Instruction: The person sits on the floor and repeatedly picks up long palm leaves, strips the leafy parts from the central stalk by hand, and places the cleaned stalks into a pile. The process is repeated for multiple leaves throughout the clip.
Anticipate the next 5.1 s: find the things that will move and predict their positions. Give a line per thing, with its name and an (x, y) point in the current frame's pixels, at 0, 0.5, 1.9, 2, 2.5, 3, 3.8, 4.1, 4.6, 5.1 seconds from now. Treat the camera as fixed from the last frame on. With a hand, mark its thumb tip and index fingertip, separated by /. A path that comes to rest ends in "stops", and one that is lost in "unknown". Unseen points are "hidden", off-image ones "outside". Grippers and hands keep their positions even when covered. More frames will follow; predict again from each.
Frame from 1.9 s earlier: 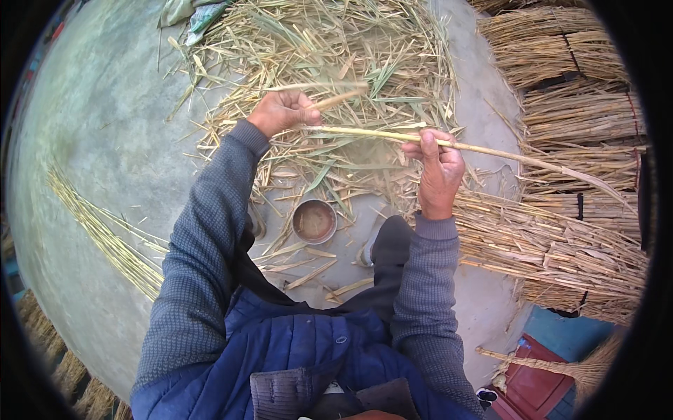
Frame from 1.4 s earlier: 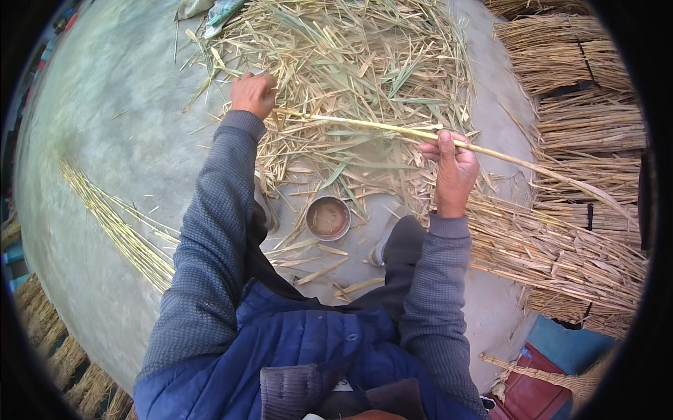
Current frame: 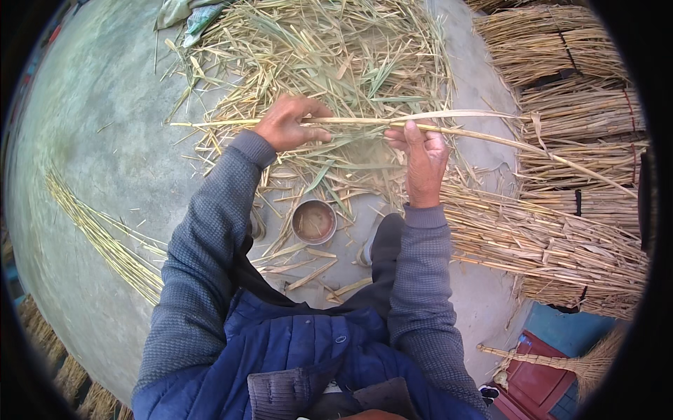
long yellowish leaf stalk: (405, 124) (394, 128) (383, 114) (376, 114) (377, 123) (373, 120) (375, 122) (367, 120) (365, 125) (371, 130)
left hand: (322, 136)/(319, 120) (336, 137)/(333, 124) (297, 120)/(289, 110) (318, 123)/(312, 109) (349, 131)/(347, 118) (332, 124)/(328, 114) (336, 129)/(330, 118) (295, 127)/(284, 118) (346, 130)/(342, 125) (301, 74)/(297, 77)
right hand: (410, 123)/(405, 121) (406, 125)/(400, 124) (425, 116)/(418, 115) (419, 116)/(411, 118) (399, 122)/(394, 121) (421, 120)/(412, 123) (388, 118)/(384, 118) (425, 118)/(418, 120) (384, 123)/(380, 120) (395, 127)/(392, 126)

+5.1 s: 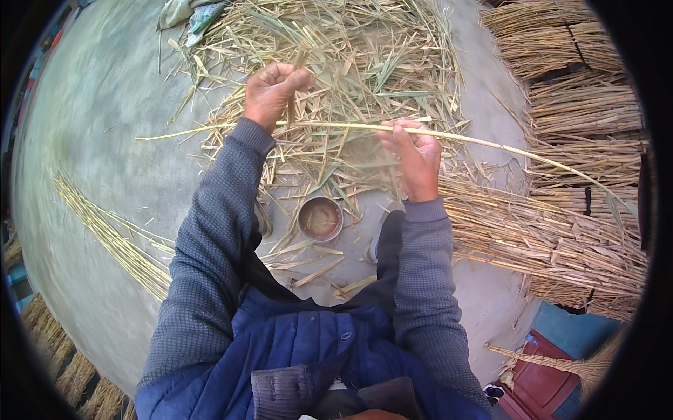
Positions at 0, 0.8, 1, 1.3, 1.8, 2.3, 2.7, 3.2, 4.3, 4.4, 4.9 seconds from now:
long yellowish leaf stalk: (373, 127) (355, 114) (366, 114) (366, 112) (358, 115) (346, 113) (346, 116) (343, 116) (342, 109) (346, 109) (334, 109)
left hand: (300, 72)/(297, 74) (305, 96)/(305, 99) (314, 98)/(303, 80) (315, 117)/(307, 107) (345, 117)/(340, 115) (225, 51)/(233, 56) (309, 97)/(299, 79) (315, 121)/(309, 110) (345, 119)/(342, 103) (346, 120)/(343, 106) (285, 112)/(277, 108)
right hand: (399, 124)/(395, 122) (421, 113)/(416, 115) (410, 111)/(403, 113) (412, 112)/(405, 113) (388, 113)/(383, 112) (413, 117)/(405, 118) (404, 116)/(400, 115) (421, 113)/(416, 113) (403, 107)/(396, 114) (401, 108)/(396, 114) (441, 119)/(438, 116)

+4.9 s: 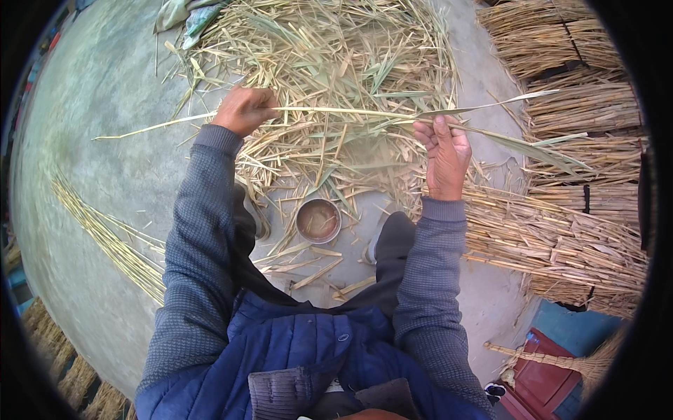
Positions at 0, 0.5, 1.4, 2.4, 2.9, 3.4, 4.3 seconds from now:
long yellowish leaf stalk: (331, 110) (319, 107) (309, 106) (315, 116) (303, 116) (301, 117) (297, 115)
left hand: (282, 114)/(274, 110) (342, 116)/(339, 107) (298, 110)/(289, 106) (305, 82)/(301, 80) (344, 124)/(337, 113) (340, 126)/(331, 119) (300, 88)/(287, 75)
right hand: (439, 119)/(436, 116) (402, 114)/(398, 111) (402, 115)/(398, 110) (401, 118)/(397, 115) (378, 113)/(375, 112) (394, 116)/(388, 113) (385, 118)/(384, 114)

